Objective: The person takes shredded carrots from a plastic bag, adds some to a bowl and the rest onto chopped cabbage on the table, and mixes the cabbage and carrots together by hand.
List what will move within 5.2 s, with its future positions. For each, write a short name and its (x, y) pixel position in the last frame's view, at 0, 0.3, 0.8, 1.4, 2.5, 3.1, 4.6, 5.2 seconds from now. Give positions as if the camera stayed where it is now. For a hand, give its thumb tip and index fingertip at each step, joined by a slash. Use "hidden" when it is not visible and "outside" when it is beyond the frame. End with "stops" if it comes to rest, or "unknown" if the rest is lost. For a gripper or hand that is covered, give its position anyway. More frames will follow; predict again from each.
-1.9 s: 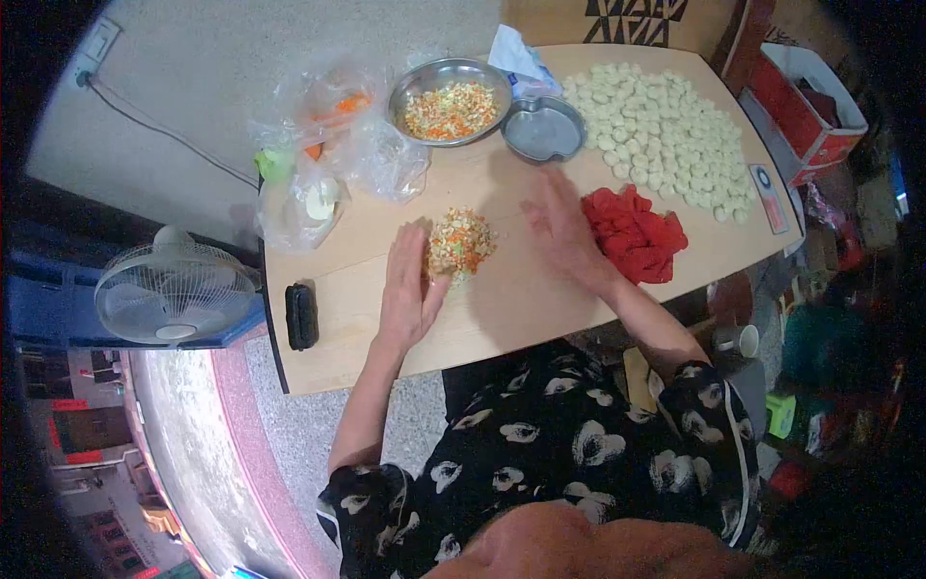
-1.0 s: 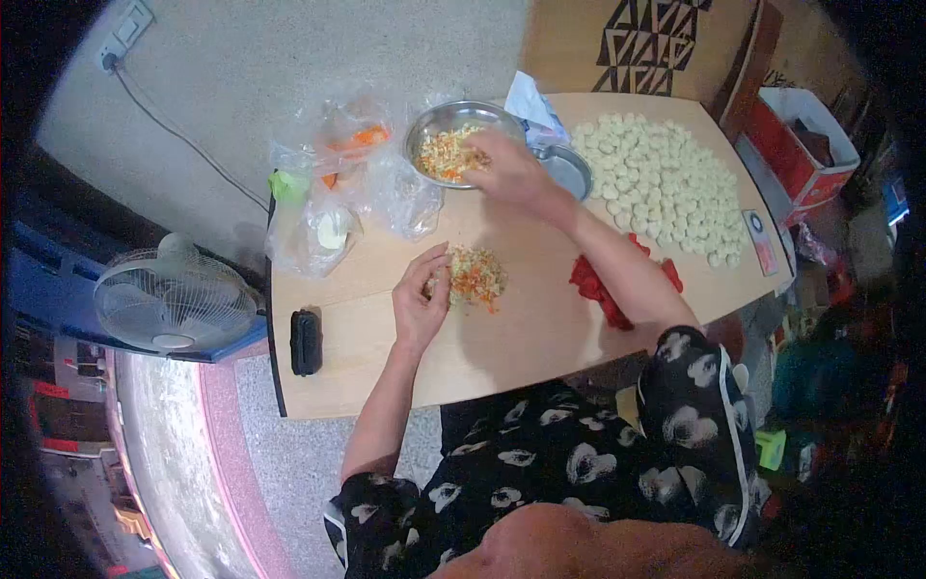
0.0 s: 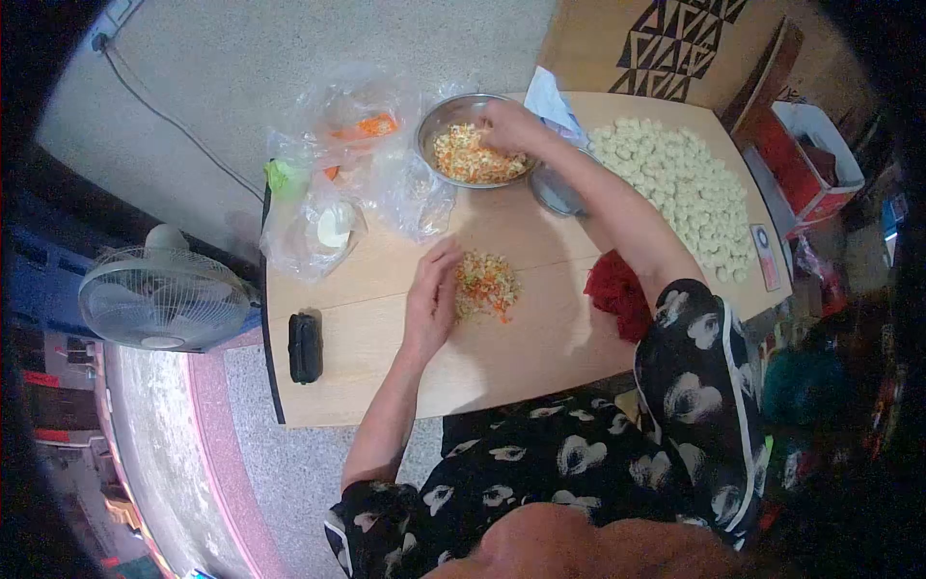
left hand: (447, 273)/(459, 257) (426, 261)/(433, 243) (419, 261)/(425, 251) (460, 280)/(457, 272) (464, 297)/(466, 264) (451, 311)/(459, 291) outside outside
right hand: (486, 150)/(483, 129) (481, 158)/(475, 146) (478, 146)/(475, 135) (483, 273)/(473, 260) (497, 275)/(493, 255) (521, 263)/(508, 245) (532, 264)/(523, 239) (532, 262)/(525, 238)

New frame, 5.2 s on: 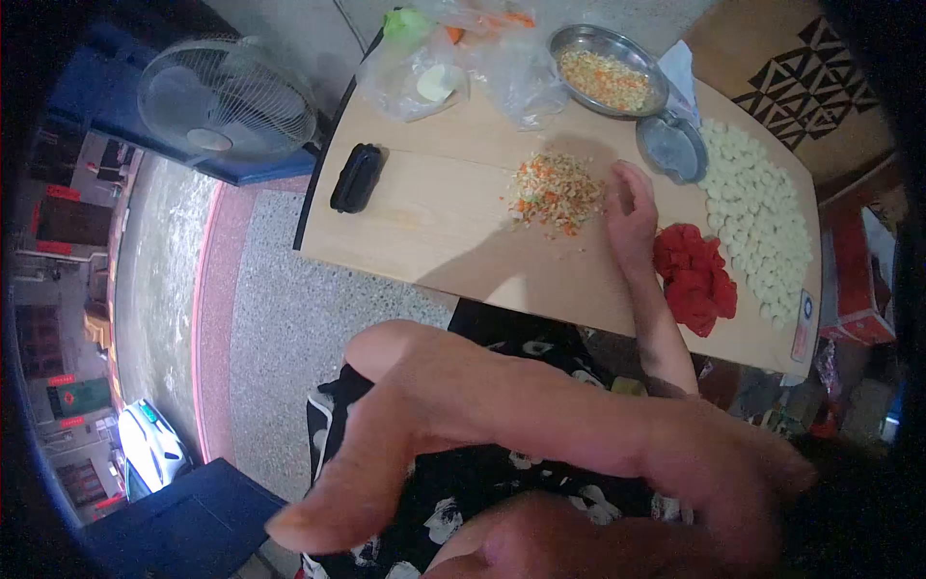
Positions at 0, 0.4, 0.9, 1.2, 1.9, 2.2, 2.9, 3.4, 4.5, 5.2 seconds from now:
pile of chopped cabbage and carrot: (556, 193) (556, 193) (556, 193) (556, 193) (556, 193) (556, 193) (559, 201) (558, 203) (567, 210) (607, 211)
left hand: (436, 578)/outside (424, 575)/outside (412, 563)/outside (392, 554)/outside (337, 535)/outside (499, 150)/(594, 141) (563, 157)/(564, 135) (554, 164)/(559, 146) (538, 164)/(541, 161) (519, 221)/(521, 212)
right hand: (617, 193)/(619, 167) (618, 192)/(619, 167) (617, 197)/(619, 167) (619, 197)/(619, 167) (614, 187)/(617, 168) (618, 187)/(619, 169) (582, 181)/(607, 151) (541, 209)/(584, 157) (564, 206)/(572, 200) (573, 185)/(575, 176)

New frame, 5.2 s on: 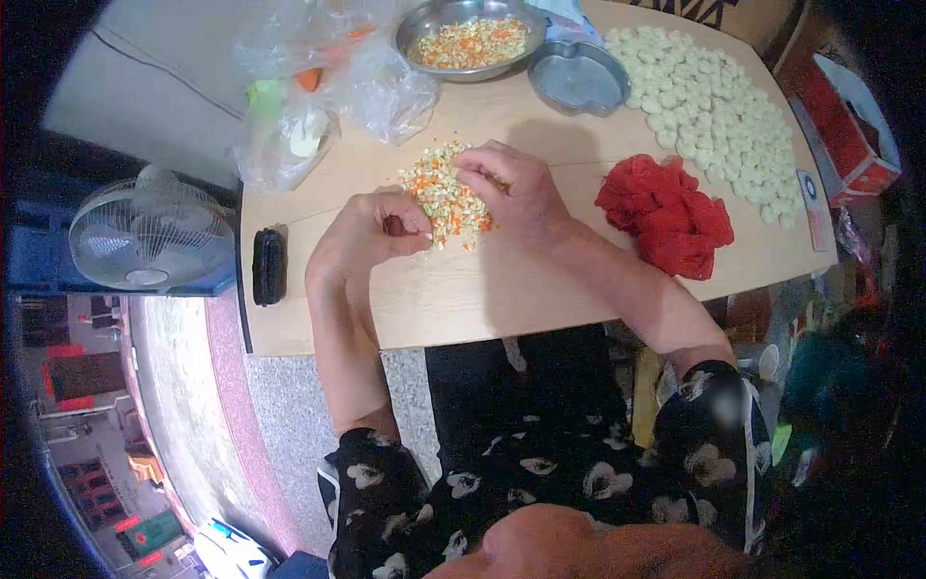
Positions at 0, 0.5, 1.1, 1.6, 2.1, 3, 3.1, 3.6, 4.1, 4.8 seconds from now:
left hand: (426, 245)/(424, 235) (425, 158)/(431, 157) (451, 155)/(457, 143) (457, 166)/(459, 156) (457, 177)/(457, 171) (458, 176)/(457, 171) (456, 176)/(456, 172) (448, 164)/(451, 145) (460, 180)/(457, 174) (462, 177)/(459, 174)
right hand: (464, 177)/(464, 166) (474, 179)/(468, 163) (477, 164)/(469, 157) (483, 165)/(475, 160) (475, 174)/(468, 173) (474, 176)/(470, 181) (476, 177)/(470, 180) (482, 161)/(474, 158) (477, 174)/(473, 171) (476, 174)/(470, 170)

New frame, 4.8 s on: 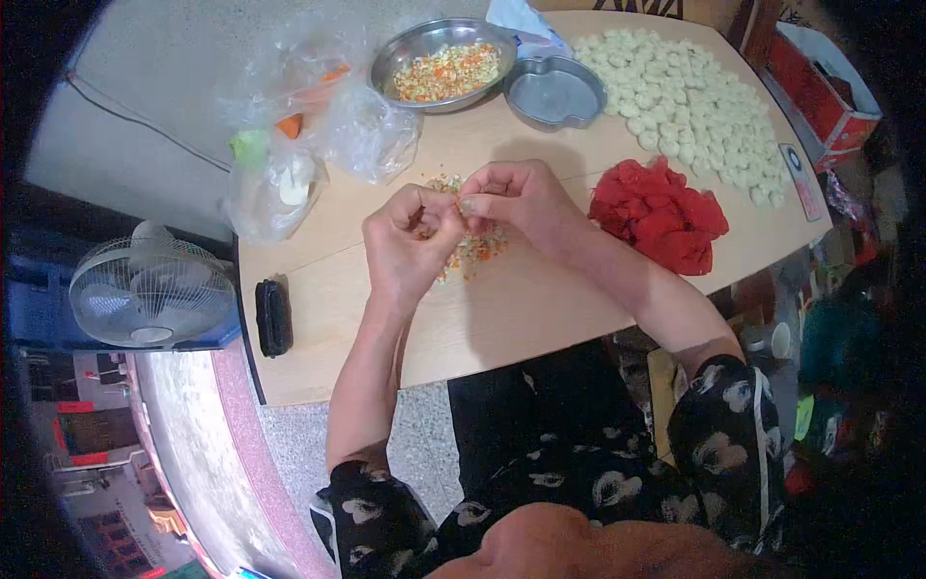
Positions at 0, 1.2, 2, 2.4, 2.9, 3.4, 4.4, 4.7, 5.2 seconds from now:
left hand: (453, 210)/(450, 207) (439, 195)/(436, 185) (454, 207)/(449, 196) (454, 209)/(447, 205) (457, 209)/(453, 208) (445, 197)/(445, 185) (455, 207)/(453, 193) (455, 210)/(450, 202) (455, 205)/(457, 193)
right hand: (467, 205)/(461, 201) (481, 178)/(468, 182) (469, 195)/(462, 201) (468, 203)/(467, 211) (465, 204)/(466, 205) (475, 174)/(476, 196) (473, 193)/(465, 196) (470, 202)/(465, 204) (472, 195)/(470, 203)

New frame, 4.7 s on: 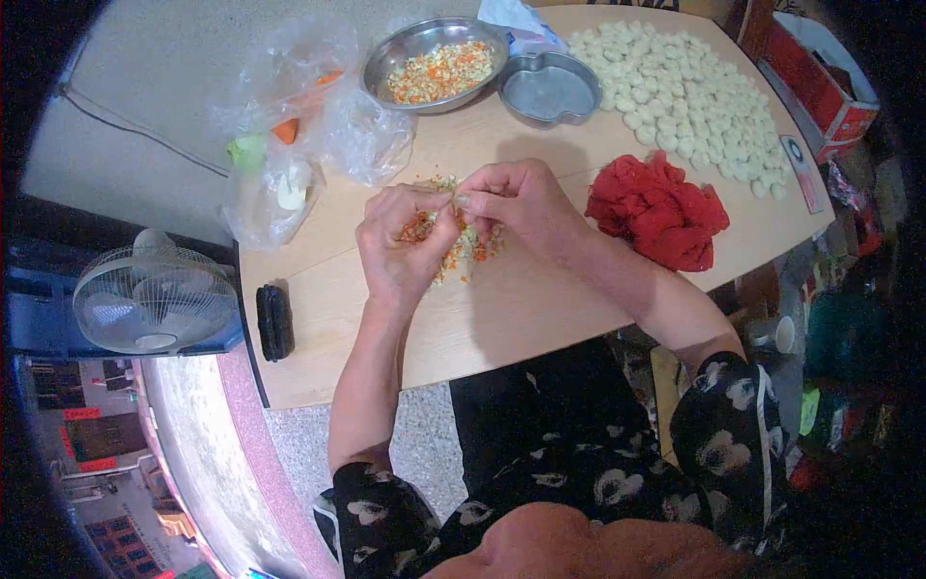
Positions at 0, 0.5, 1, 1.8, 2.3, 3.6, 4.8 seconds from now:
pile of chopped cabbage and carrot: (459, 232) (459, 232) (459, 232) (459, 232) (459, 232) (459, 232) (416, 244)
left hand: (449, 212)/(444, 204) (448, 207)/(450, 195) (380, 206)/(386, 191) (415, 221)/(412, 214) (439, 213)/(435, 202) (415, 210)/(417, 199) (374, 179)/(384, 156)
right hand: (463, 203)/(459, 205) (465, 196)/(464, 204) (482, 198)/(473, 191) (461, 214)/(461, 210) (462, 208)/(456, 199) (468, 207)/(470, 200) (435, 272)/(419, 201)

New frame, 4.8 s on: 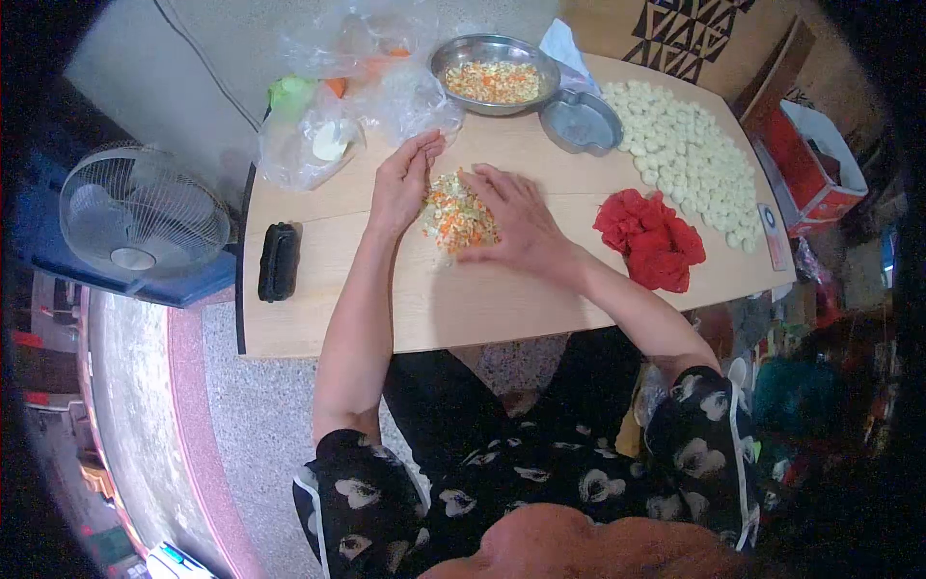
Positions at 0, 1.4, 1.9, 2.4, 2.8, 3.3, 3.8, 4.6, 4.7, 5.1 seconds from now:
pile of chopped cabbage and carrot: (459, 213) (456, 216) (468, 213) (474, 217) (480, 221) (478, 223) (482, 220) (477, 214) stops
left hand: (424, 151)/(436, 135) (419, 144)/(426, 134) (439, 155)/(446, 147) (427, 253)/(406, 209) (483, 252)/(441, 173) (467, 177)/(443, 143) (493, 250)/(441, 181) (457, 248)/(457, 235) (466, 259)/(464, 245) (485, 260)/(481, 243)
right hand: (465, 244)/(470, 178) (472, 193)/(456, 175) (493, 230)/(492, 193) (512, 166)/(500, 153) (493, 180)/(478, 162) (486, 191)/(496, 160) (495, 171)/(480, 164) (509, 172)/(503, 170) stops

